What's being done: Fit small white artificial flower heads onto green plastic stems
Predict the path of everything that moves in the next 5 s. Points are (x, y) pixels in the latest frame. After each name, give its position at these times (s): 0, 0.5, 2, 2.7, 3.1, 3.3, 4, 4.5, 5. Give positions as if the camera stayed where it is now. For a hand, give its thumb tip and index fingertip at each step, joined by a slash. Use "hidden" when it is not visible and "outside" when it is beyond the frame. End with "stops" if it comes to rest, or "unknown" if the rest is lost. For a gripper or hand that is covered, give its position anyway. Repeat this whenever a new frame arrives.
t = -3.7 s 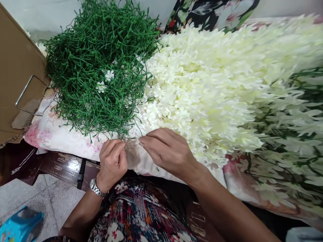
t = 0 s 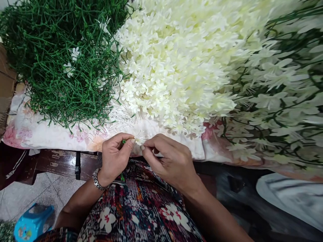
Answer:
green plastic branched stem: (124, 143) (125, 145) (130, 145) (139, 152) stops
small white flower head: (138, 144) (138, 144) (150, 147) (146, 154) (147, 154) (144, 154) (142, 153) stops
left hand: (134, 140)/(135, 141) (134, 143)/(136, 143) (131, 145)/(140, 142) (137, 152)/(140, 153) (138, 153)/(142, 154) (139, 154)/(143, 155) (136, 152)/(142, 157) stops
right hand: (147, 149)/(145, 151) (147, 146)/(146, 147) (155, 150)/(153, 150) (153, 156)/(149, 157) (154, 156)/(151, 158) (152, 157)/(149, 160) (148, 155)/(144, 156) stops

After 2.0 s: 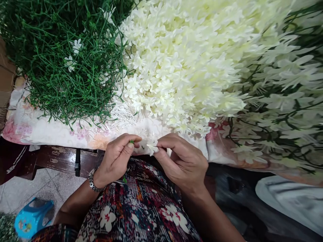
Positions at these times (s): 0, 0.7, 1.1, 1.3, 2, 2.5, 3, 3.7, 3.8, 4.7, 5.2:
green plastic branched stem: (131, 143) (140, 150) (141, 151) (141, 152) (141, 152) (141, 153) (142, 152) (142, 152) (141, 150) (138, 148) (121, 143)
small white flower head: (152, 147) (148, 153) (149, 153) (146, 153) (144, 152) (144, 152) (144, 151) (144, 150) (143, 148) (141, 146) (126, 135)
left hand: (133, 144)/(142, 141) (138, 151)/(142, 152) (139, 152)/(144, 153) (140, 153)/(145, 154) (138, 151)/(143, 156) (138, 151)/(144, 155) (137, 151)/(144, 154) (138, 150)/(143, 154) (139, 150)/(143, 154) (137, 148)/(140, 152) (122, 138)/(119, 136)
right hand: (157, 149)/(155, 149) (156, 156)/(151, 157) (156, 156)/(153, 157) (154, 157)/(151, 159) (150, 154)/(146, 155) (149, 155)/(146, 155) (148, 153)/(147, 154) (148, 152)/(145, 152) (148, 152)/(145, 151) (146, 149)/(142, 149) (139, 164)/(133, 163)

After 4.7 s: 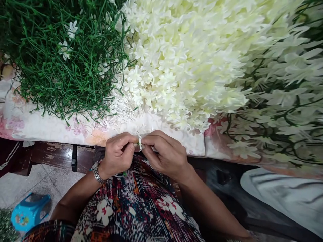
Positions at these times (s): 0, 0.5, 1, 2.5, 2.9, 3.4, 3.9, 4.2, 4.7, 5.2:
green plastic branched stem: (137, 144) (120, 139) hidden (146, 123) (145, 128) (128, 137) (118, 133) (122, 135) (136, 151) (140, 154)
small white flower head: (140, 143) (125, 130) (117, 144) (136, 117) (131, 123) (114, 131) (106, 131) (110, 136) (128, 162) (133, 168)
small white flower head: hidden hidden hidden (162, 123) (158, 131) (141, 142) (128, 134) (131, 136) (138, 141) (140, 144)
left hand: (135, 144)/(139, 148) (121, 134)/(117, 132) (136, 152)/(137, 152) (159, 127)/(155, 128) (156, 135)/(149, 137) (138, 146)/(133, 146) (127, 138)/(121, 137) (129, 140)/(124, 142) (133, 150)/(139, 149) (132, 153)/(139, 147)
right hand: (145, 145)/(141, 145) (138, 161)/(132, 160) (139, 162)/(132, 155) (172, 134)/(174, 125) (167, 136)/(166, 134) (155, 141)/(150, 134) (144, 132)/(140, 133) (151, 147)/(147, 145) (147, 146)/(141, 144) (148, 147)/(142, 145)

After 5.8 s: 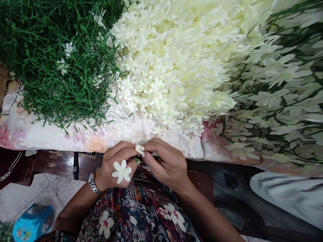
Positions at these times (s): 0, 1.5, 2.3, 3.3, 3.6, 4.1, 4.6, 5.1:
green plastic branched stem: (137, 160) (129, 154) (133, 152) (136, 150) (135, 151) (136, 147) stops
small white flower head: (122, 171) (108, 157) (111, 153) (123, 165) (128, 162) (130, 159) (131, 159) (127, 158)
small white flower head: (140, 150) (136, 153) (139, 156) (140, 153) (139, 149) (138, 145) stops
left hand: (137, 160)/(141, 155) (134, 155)/(134, 154) (138, 156)/(139, 153) (131, 153)/(137, 149) (131, 154)/(137, 152) (133, 151)/(136, 150) (134, 150)/(135, 149) (129, 150)/(135, 147)
right hand: (143, 153)/(141, 153) (140, 156)/(137, 155) (140, 155)/(140, 155) (148, 154)/(142, 153) (145, 152)/(141, 152) (143, 146)/(140, 148) (142, 145)/(139, 146) (144, 146)/(140, 145)

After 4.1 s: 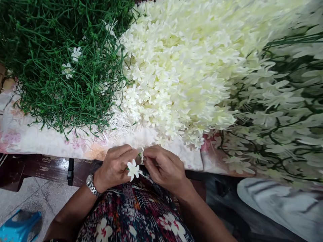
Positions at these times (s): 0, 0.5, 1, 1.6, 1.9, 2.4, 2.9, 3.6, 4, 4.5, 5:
small white flower head: (133, 169) (134, 169) (129, 167) (135, 169) (136, 168) (134, 164) (120, 156) (126, 157) (129, 157) (125, 159) (121, 156)
left hand: (137, 161)/(139, 160) (138, 161)/(138, 159) (132, 159)/(138, 157) (134, 161)/(140, 158) (137, 161)/(140, 158) (135, 159)/(140, 160) (134, 157)/(139, 160) (132, 158)/(135, 163) (131, 158)/(134, 164) (132, 159)/(141, 157) (131, 156)/(136, 157)
right hand: (147, 156)/(144, 158) (145, 155)/(142, 156) (147, 156)/(144, 155) (147, 156)/(145, 156) (146, 156)/(144, 157) (145, 157)/(142, 156) (149, 163)/(144, 161) (145, 158)/(142, 160) stops

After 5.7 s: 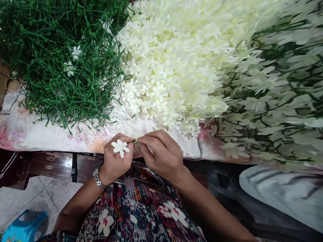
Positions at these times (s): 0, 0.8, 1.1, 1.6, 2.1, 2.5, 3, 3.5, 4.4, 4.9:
green plastic branched stem: (133, 141) (124, 135) (126, 135) (128, 136) (131, 139) (132, 139) (131, 139) (131, 139) (135, 146) (141, 144)
small white flower head: (120, 147) (107, 132) (105, 132) (109, 137) (112, 138) (113, 138) (112, 138) (111, 136) (115, 145) (128, 143)
small white flower head: (136, 142) (128, 132) (127, 131) (128, 132) (130, 134) (130, 134) (132, 134) (132, 134) (143, 146) (146, 143)
left hand: (131, 144)/(134, 144) (132, 137)/(125, 140) (131, 135)/(124, 140) (130, 137)/(124, 142) (131, 139)/(127, 143) (131, 139)/(129, 144) (132, 138)/(130, 143) (132, 138)/(130, 143) (135, 146)/(137, 148) (137, 145)/(144, 145)
right hand: (142, 144)/(138, 142) (135, 141)/(131, 137) (134, 144)/(129, 136) (136, 149)/(131, 136) (136, 146)/(134, 139) (136, 145)/(134, 140) (136, 146)/(134, 144) (136, 147)/(133, 140) (151, 151)/(146, 147) (152, 144)/(149, 145)

